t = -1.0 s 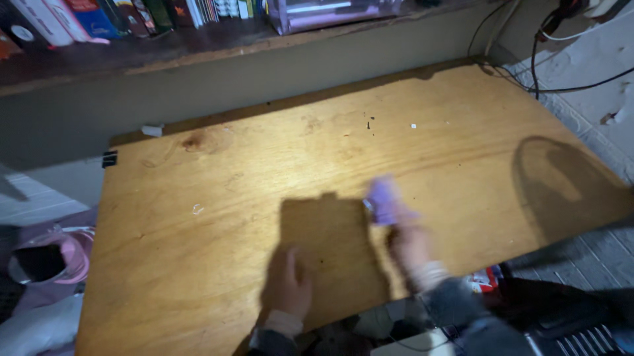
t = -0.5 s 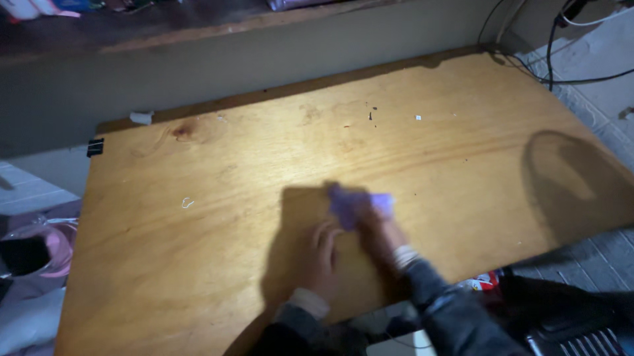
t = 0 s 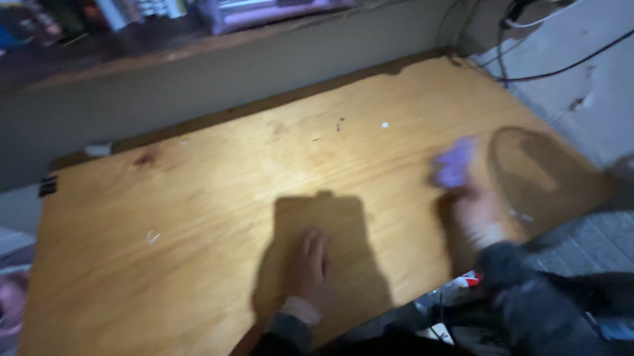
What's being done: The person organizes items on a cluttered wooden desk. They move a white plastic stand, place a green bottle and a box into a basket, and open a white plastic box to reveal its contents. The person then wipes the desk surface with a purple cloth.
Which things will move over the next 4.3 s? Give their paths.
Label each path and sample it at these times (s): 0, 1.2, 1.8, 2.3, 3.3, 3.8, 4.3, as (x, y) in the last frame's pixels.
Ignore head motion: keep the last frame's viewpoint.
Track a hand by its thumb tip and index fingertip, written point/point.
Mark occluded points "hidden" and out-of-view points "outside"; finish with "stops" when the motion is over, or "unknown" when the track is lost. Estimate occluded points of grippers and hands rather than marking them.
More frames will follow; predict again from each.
purple cloth: (455, 164) (489, 161) (553, 159) (428, 146) (628, 144) (603, 137) (503, 147)
left hand: (326, 254)/(326, 237) (435, 187)/(428, 164) (440, 176)/(434, 154) (438, 176)/(427, 158) (439, 172)/(432, 148) (438, 172)/(431, 148) (437, 173)/(425, 148)
right hand: (455, 195)/(448, 192) (506, 188)/(502, 169) (547, 171)/(541, 155) (441, 162)/(432, 146) (615, 169)/(626, 148) (585, 160)/(585, 140) (504, 155)/(494, 157)

